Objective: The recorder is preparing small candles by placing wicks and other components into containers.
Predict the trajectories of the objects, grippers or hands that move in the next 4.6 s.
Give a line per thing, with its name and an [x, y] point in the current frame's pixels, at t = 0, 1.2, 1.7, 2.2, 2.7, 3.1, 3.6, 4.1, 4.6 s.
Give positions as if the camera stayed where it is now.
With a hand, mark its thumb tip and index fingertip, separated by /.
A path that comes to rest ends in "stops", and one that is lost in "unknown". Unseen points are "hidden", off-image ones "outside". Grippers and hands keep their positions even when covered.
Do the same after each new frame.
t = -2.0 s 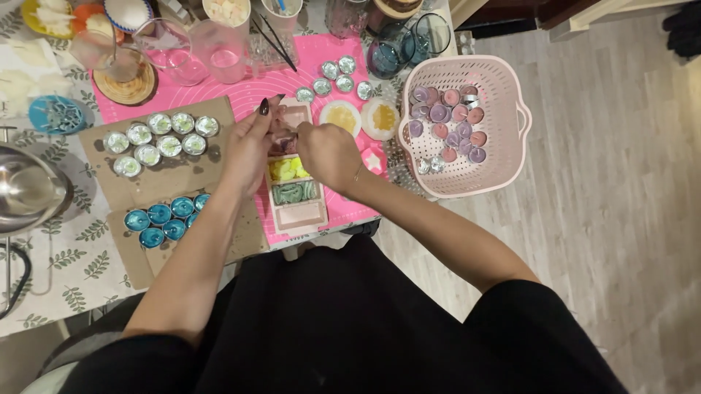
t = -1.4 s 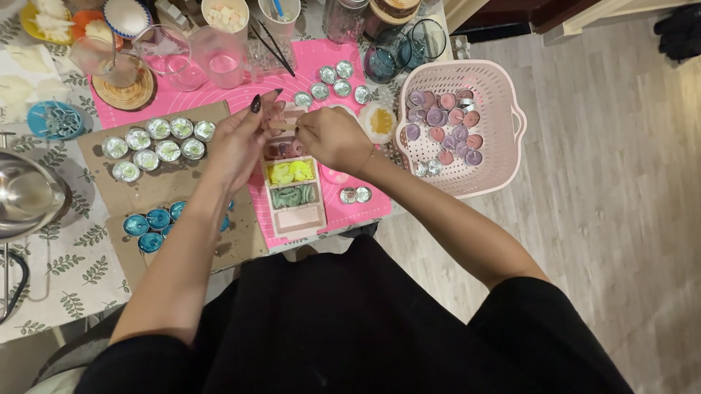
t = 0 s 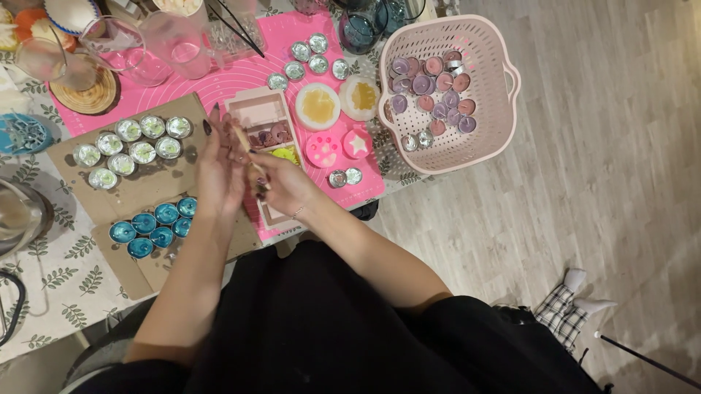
wooden craft stick: [245, 146] [303, 138] [292, 138] [306, 142] [290, 140] [251, 147] [240, 153] [249, 153] [270, 148]
tealight tin with pink wax remnants: hidden hidden hidden hidden [248, 148] [247, 151] [240, 156] stops
left hand: [211, 128]/[224, 114] [220, 140]/[233, 131] [222, 137]/[230, 128] [229, 135]/[237, 128] [229, 140]/[253, 128] [226, 147]/[252, 132] [220, 143]/[250, 131] [220, 143]/[249, 130] [229, 135]/[253, 123]
right hand: [254, 154]/[246, 161] [317, 149]/[313, 136] [311, 142]/[309, 150] [321, 143]/[325, 148] [311, 149]/[309, 143] [276, 158]/[266, 145] [276, 164]/[253, 150] [277, 165]/[262, 155] [274, 159]/[271, 152]

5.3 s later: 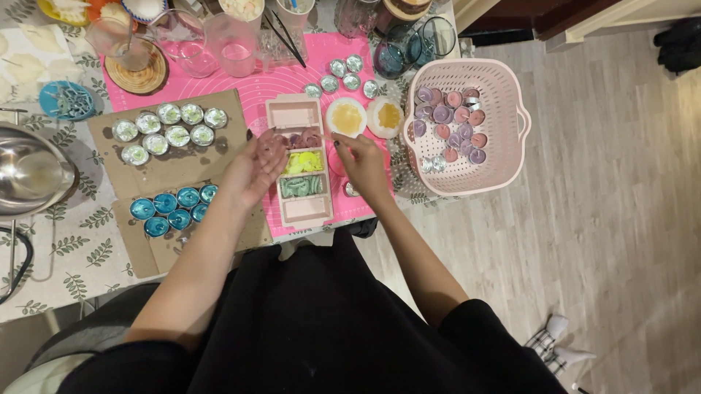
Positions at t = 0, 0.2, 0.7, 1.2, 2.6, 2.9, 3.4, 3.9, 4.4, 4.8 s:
wooden craft stick: [317, 142] [319, 143] [334, 149] [386, 184] [459, 151] [460, 148] [463, 145] [447, 151] [454, 135] [459, 121]
tealight tin with pink wax remnants: [266, 152] [269, 149] [258, 150] [346, 197] [422, 149] stops
empty silver tealight tin: [366, 190] [366, 190] [366, 190] [366, 190] [361, 195] [371, 188] [323, 45] [316, 56] stops
left hand: [254, 139]/[272, 134] [258, 133]/[276, 130] [254, 134]/[269, 137] [350, 181]/[364, 189] [362, 209]/[363, 179] [376, 195]/[372, 174] [320, 41]/[326, 17] [342, 80]/[341, 47] [289, 149]/[277, 124] [300, 150]/[287, 122]
right hand: [339, 146]/[336, 134] [334, 156]/[328, 140] [349, 162]/[345, 148] [395, 202]/[396, 187] [450, 162]/[455, 160] [453, 160]/[458, 156] [455, 154]/[460, 156] [447, 165]/[447, 157] [443, 162]/[446, 160] [449, 132]/[449, 135]

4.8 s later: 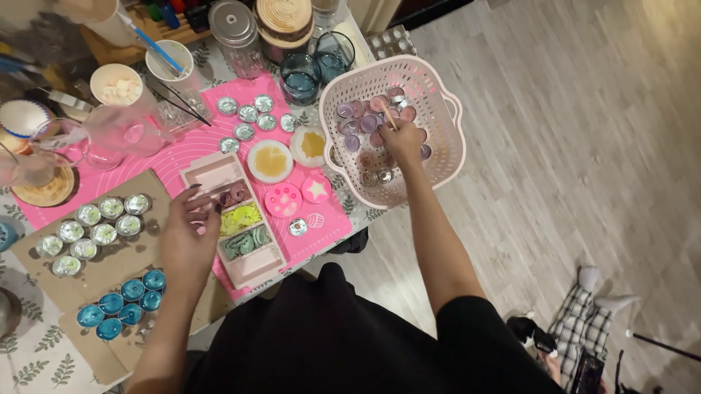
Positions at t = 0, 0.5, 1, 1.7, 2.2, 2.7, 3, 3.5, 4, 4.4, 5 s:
wooden craft stick: [389, 116] [374, 136] [324, 171] [162, 252] [102, 267] [77, 276] [96, 268] [123, 256] [147, 245] [180, 235] [187, 231]
silver tin of a pink tealight: [377, 139] [367, 157] [352, 183] [166, 238] [121, 249] [106, 252] [114, 252] [154, 240] [165, 229] [179, 227] [183, 222]
pink wax disc with wick: [377, 139] hidden hidden [202, 219] [166, 229] [151, 233] [154, 235] [182, 230] [182, 223] [191, 224] [191, 219]
left hand: [215, 213]/[193, 190] [196, 222]/[171, 201] [238, 233]/[254, 219] [124, 257]/[153, 233] [74, 267]/[109, 244] [56, 268]/[87, 247] [71, 261]/[98, 251] [118, 249]/[142, 240] [127, 238]/[153, 227] [150, 226]/[178, 218] [153, 215]/[191, 222]
right hand: [382, 130]/[385, 133] [373, 142]/[381, 143] [332, 186]/[333, 173] [189, 251]/[183, 242] [118, 278]/[127, 270] [86, 286]/[104, 275] [99, 278]/[121, 277] [134, 262]/[152, 262] [161, 250]/[170, 248] [192, 237]/[194, 241] [203, 235]/[204, 232]

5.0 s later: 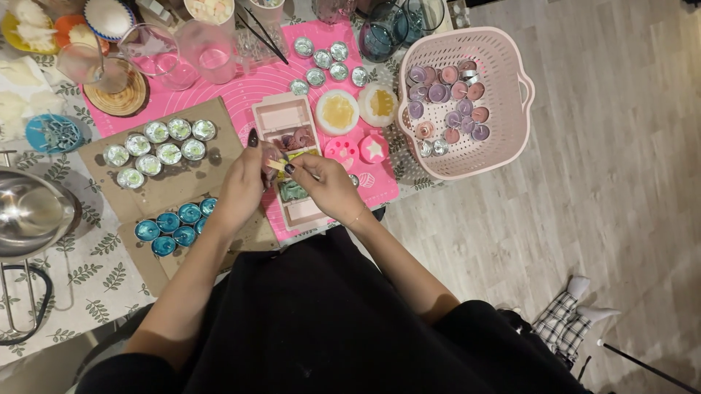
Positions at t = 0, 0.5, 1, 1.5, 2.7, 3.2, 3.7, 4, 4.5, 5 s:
wooden craft stick: [277, 165] [279, 161] [287, 166] [315, 145] hidden hidden hidden hidden hidden hidden
silver tin of a pink tealight: [268, 156] [266, 155] [268, 160] [253, 164] [262, 162] hidden hidden hidden hidden [222, 154]
pink wax disc with wick: [269, 155] [267, 154] [272, 158] [302, 136] stops
left hand: [255, 143]/[278, 157] [247, 134]/[281, 143] [252, 136]/[296, 149] [234, 147]/[273, 148] [245, 147]/[280, 151] [241, 133]/[249, 131] [261, 102]/[243, 109] [262, 110]/[248, 110] [257, 115]/[243, 122] [195, 126]/[233, 127]
right hand: [293, 173]/[290, 170] [293, 169]/[286, 172] [303, 168]/[299, 179] [323, 154]/[319, 157] [330, 163]/[322, 146] [327, 159]/[326, 156] [323, 160]/[323, 158] [327, 162]/[324, 156] [329, 157]/[329, 160] [328, 146]/[328, 152]

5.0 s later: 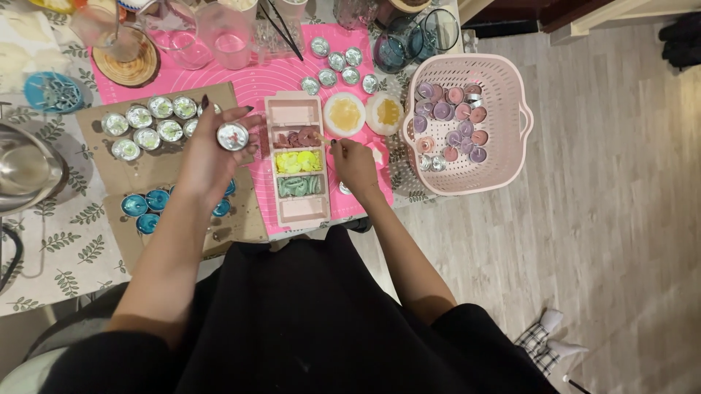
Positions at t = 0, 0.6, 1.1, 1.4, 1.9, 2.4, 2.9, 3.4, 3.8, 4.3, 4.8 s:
wooden craft stick: hidden [333, 130] [329, 172] [359, 175] [400, 179] [423, 175] [445, 172] [464, 151] [473, 150] [486, 148] [505, 167]
empty silver tealight tin: [344, 188] [344, 188] [344, 188] [344, 188] [344, 188] [344, 188] [349, 193] [352, 194] [359, 193] [380, 194] hidden
silver tin of a pink tealight: [232, 137] [244, 157] [320, 183] [363, 181] [392, 184] [386, 183] [452, 173] hidden hidden hidden hidden
pink tealight candle: [449, 153] [449, 153] [449, 153] [449, 153] [449, 153] [449, 153] [449, 153] hidden hidden hidden [494, 175]
left hand: [211, 105]/[247, 112] [226, 134]/[254, 120] [288, 149]/[329, 157] [309, 153]/[333, 158] [298, 147]/[310, 143] [353, 211]/[354, 183] [356, 211]/[347, 187] [361, 205]/[351, 188] [367, 205]/[359, 184] [393, 202]/[379, 180] [457, 163]/[456, 145]
right hand: [335, 146]/[334, 152] [342, 143]/[338, 145] [309, 194]/[331, 163] [354, 189]/[365, 169] [389, 193]/[394, 178] [383, 200]/[385, 186] [442, 178]/[445, 176] [454, 161]/[464, 168] [453, 158]/[458, 168] [463, 163]/[468, 168] [480, 174]/[491, 175]

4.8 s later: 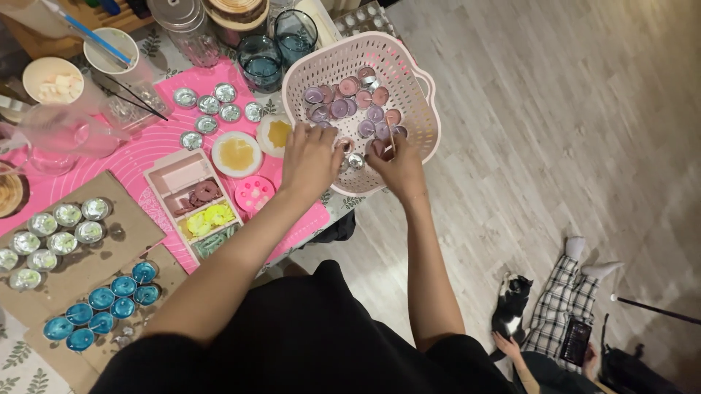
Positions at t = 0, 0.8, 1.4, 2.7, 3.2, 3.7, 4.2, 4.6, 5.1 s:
wooden craft stick: [391, 136] [155, 227] [75, 291] [103, 266] [144, 244] [185, 213] stops
pink tealight candle: [382, 149] [154, 233] [80, 276] [109, 250] [148, 232] [172, 213] [177, 204] [170, 208] [170, 207]
left hand: [337, 153]/[329, 135] [128, 237]/[154, 219] [52, 288]/[87, 264] [75, 260]/[108, 234] [120, 237]/[149, 218] [146, 209]/[177, 202] [146, 197]/[189, 198] [142, 196]/[179, 200] [145, 192]/[180, 201]
right hand: [368, 153]/[384, 149] [174, 229]/[167, 218] [91, 295]/[98, 285] [115, 273]/[117, 266] [156, 246]/[158, 242] [198, 216]/[197, 217] [199, 211]/[201, 211] [203, 212]/[195, 212] [208, 209]/[198, 211]

